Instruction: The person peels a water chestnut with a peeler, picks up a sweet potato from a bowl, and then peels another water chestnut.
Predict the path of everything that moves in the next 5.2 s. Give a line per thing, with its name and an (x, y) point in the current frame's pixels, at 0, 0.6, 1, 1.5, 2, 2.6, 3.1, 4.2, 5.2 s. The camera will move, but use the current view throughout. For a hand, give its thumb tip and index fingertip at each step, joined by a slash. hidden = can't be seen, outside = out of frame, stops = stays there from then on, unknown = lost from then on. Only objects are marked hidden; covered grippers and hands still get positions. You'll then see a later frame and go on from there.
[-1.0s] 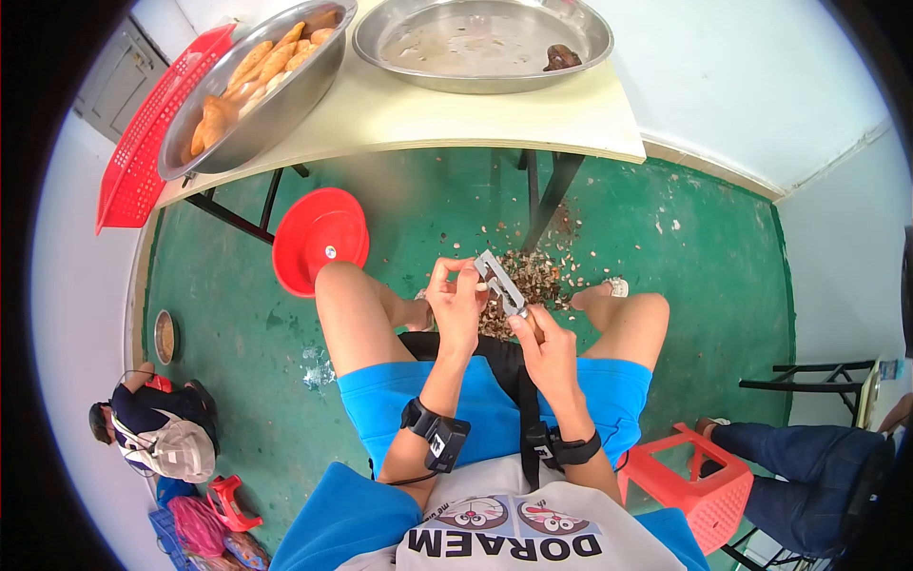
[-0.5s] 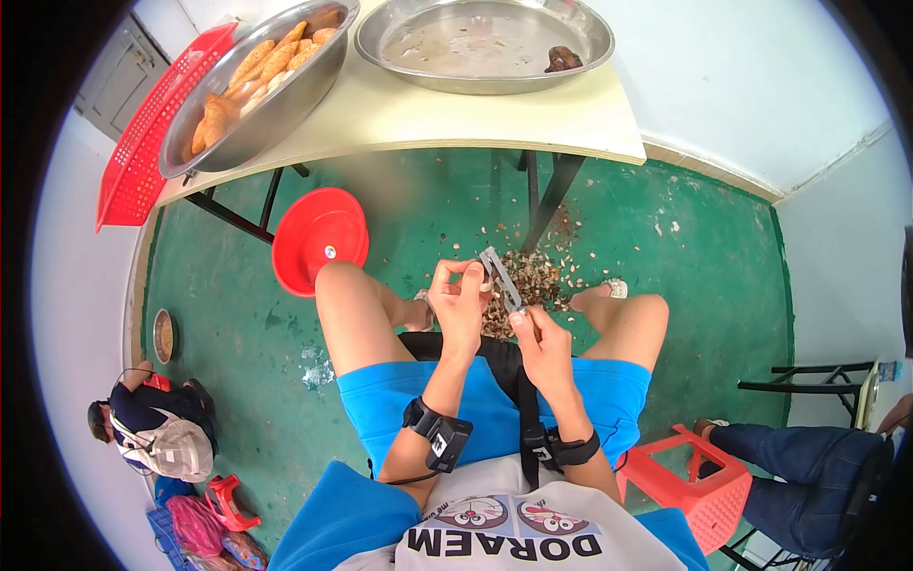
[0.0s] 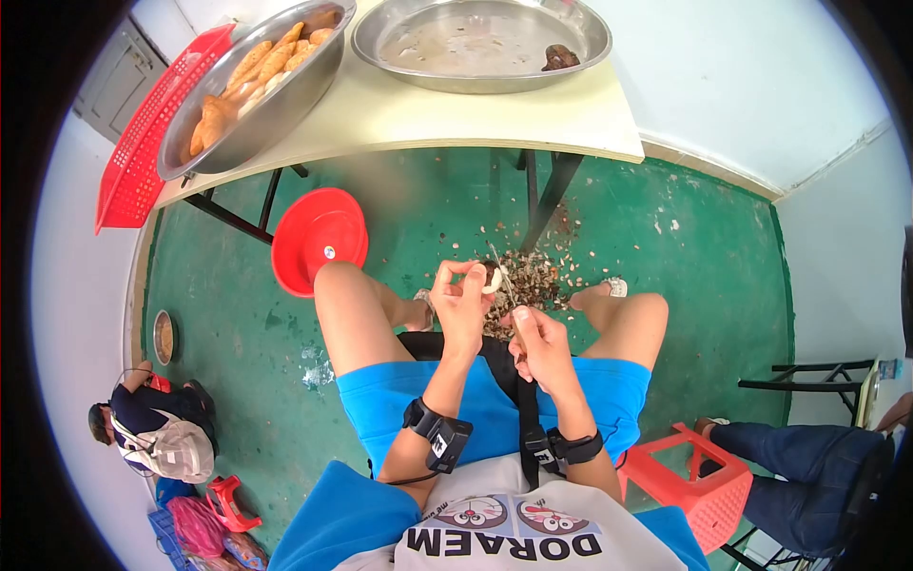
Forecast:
metal peeler with wooden handle: (509, 293) (554, 276) (559, 275) (523, 289) (511, 294) (518, 289) (576, 275) (602, 277) (608, 281)
partly peeled water chestnut: (489, 277) (499, 293) (507, 295) (494, 282) (483, 285) (495, 280) (519, 286) (567, 300) (571, 303)
left hand: (477, 264)/(475, 269) (486, 275)/(499, 272) (504, 282)/(510, 272) (480, 260)/(502, 266) (469, 258)/(484, 268) (482, 262)/(484, 269) (499, 264)/(517, 268) (491, 265)/(496, 282) (503, 273)/(518, 271)
right hand: (522, 307)/(505, 326) (553, 302)/(570, 295) (557, 302)/(575, 294) (527, 317)/(540, 302) (521, 320)/(535, 298) (523, 313)/(530, 306) (555, 300)/(550, 293) (578, 305)/(572, 289) (582, 308)/(578, 290)

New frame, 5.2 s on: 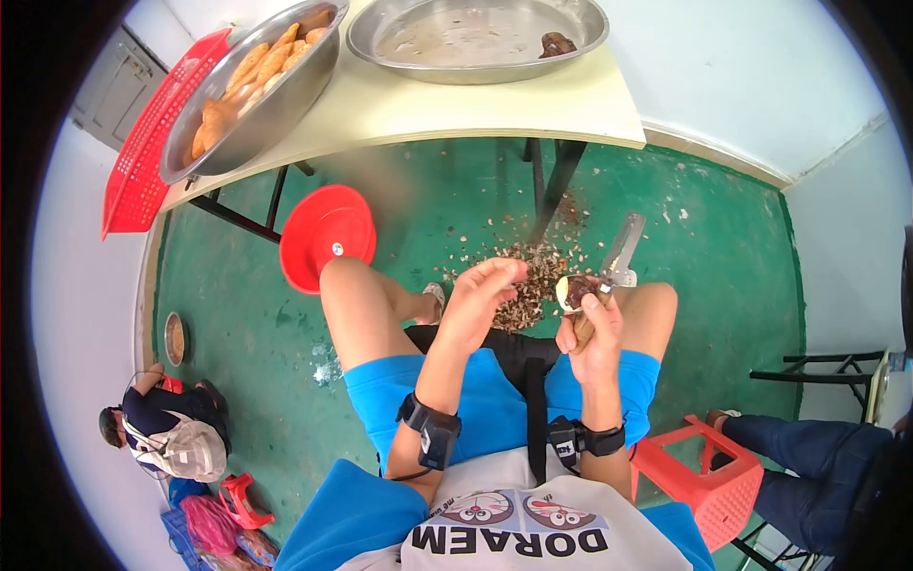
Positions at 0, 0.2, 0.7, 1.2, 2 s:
metal peeler with wooden handle: (613, 270) (605, 267) (594, 271) (572, 269) (606, 254)
partly peeled water chestnut: (576, 293) (568, 292) (514, 260) (519, 271) (515, 262)
left hand: (506, 264)/(523, 262) (546, 302)/(561, 269) (493, 248)/(522, 247) (496, 253)/(532, 265) (495, 248)/(525, 259)
right hand: (587, 298)/(583, 279) (582, 296)/(572, 283) (567, 293)/(572, 289) (550, 298)/(561, 286) (586, 277)/(592, 271)

